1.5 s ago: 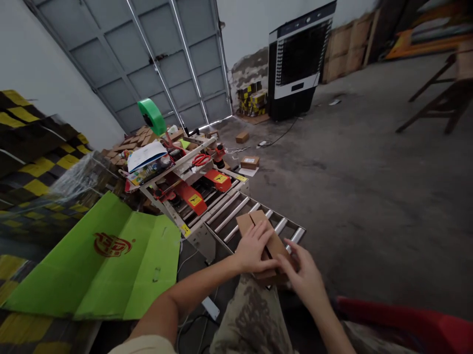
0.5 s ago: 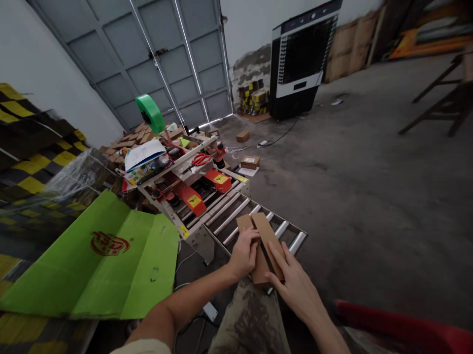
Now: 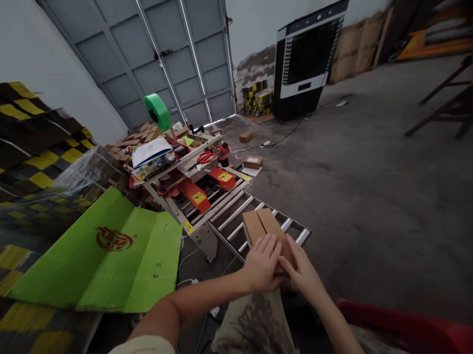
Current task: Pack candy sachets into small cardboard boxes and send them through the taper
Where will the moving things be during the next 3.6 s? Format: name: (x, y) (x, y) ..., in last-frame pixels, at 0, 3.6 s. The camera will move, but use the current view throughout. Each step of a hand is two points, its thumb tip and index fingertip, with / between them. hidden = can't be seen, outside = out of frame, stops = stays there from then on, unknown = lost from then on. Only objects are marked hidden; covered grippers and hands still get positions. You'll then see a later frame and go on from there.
left hand: (290, 279)/(281, 243) (345, 326)/(340, 322)
right hand: (280, 254)/(283, 235) (336, 336)/(337, 327)

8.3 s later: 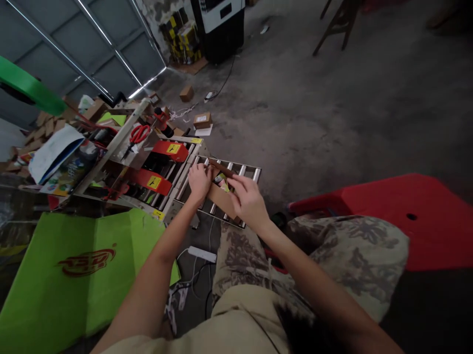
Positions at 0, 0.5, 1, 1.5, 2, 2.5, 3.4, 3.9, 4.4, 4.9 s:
small cardboard candy box: (223, 190) (227, 190) (225, 192) (225, 191) (175, 169) (171, 162) hidden hidden hidden hidden
left hand: (210, 168)/(207, 168) (217, 174)/(221, 173) (201, 168)/(203, 166) (248, 217)/(238, 184) (193, 169)/(181, 156) (255, 221)/(245, 200) (381, 266)/(382, 258) unknown
right hand: (231, 192)/(225, 181) (235, 187)/(233, 172) (224, 207)/(225, 187) (237, 202)/(234, 190) (288, 217)/(287, 210) (293, 233)/(290, 231) unknown

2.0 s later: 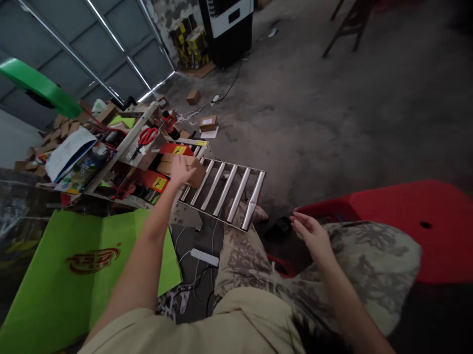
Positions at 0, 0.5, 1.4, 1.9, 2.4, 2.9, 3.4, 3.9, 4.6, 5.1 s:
small cardboard candy box: hidden hidden hidden hidden (230, 189) (234, 189) (236, 189) (235, 192) (231, 192) (172, 164)
left hand: (199, 170)/(187, 157) (260, 225)/(250, 202) (393, 276)/(394, 269) unknown
right hand: (293, 221)/(293, 215) (299, 238)/(296, 236) unknown

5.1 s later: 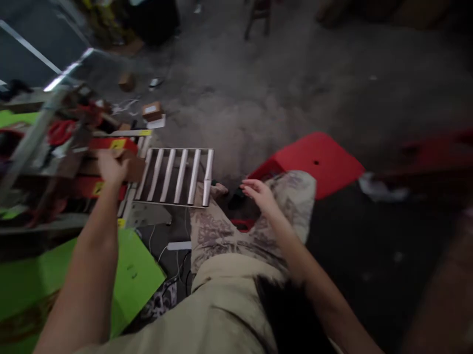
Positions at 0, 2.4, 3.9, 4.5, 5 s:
small cardboard candy box: hidden (174, 172) (186, 177) stops
left hand: (131, 156)/(112, 150) (138, 169)/(146, 161) (173, 159)/(174, 161) (173, 163)/(176, 160) (171, 169)/(178, 167)
right hand: (244, 186)/(244, 184) (183, 197)/(177, 192) (193, 167)/(187, 160) stops

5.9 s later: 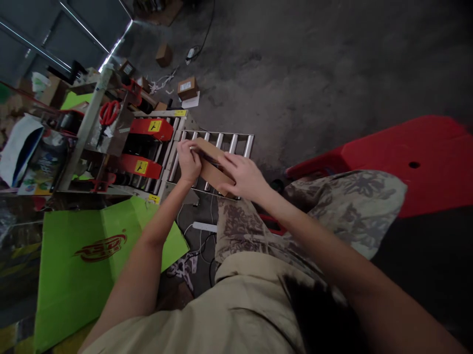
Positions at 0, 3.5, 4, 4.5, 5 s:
left hand: (195, 148)/(199, 142) (190, 161)/(193, 152) (194, 148)/(194, 136) (200, 145)/(199, 156) (209, 143)/(206, 152)
right hand: (219, 182)/(218, 158) (239, 189)/(233, 191) (209, 165)/(203, 155) (210, 170)/(208, 162) (220, 170)/(214, 156)

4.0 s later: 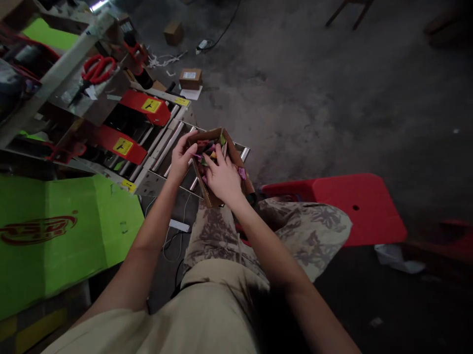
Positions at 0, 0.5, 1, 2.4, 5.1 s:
small cardboard candy box: (220, 167) (222, 169) (220, 171) (213, 175) hidden
left hand: (197, 145)/(198, 132) (203, 143)/(198, 154) (210, 144)/(205, 151) (235, 210)/(229, 175) unknown
right hand: (207, 167)/(202, 155) (205, 171)/(203, 162) (217, 175)/(214, 159) (247, 190)/(252, 172) (286, 231)/(264, 227)

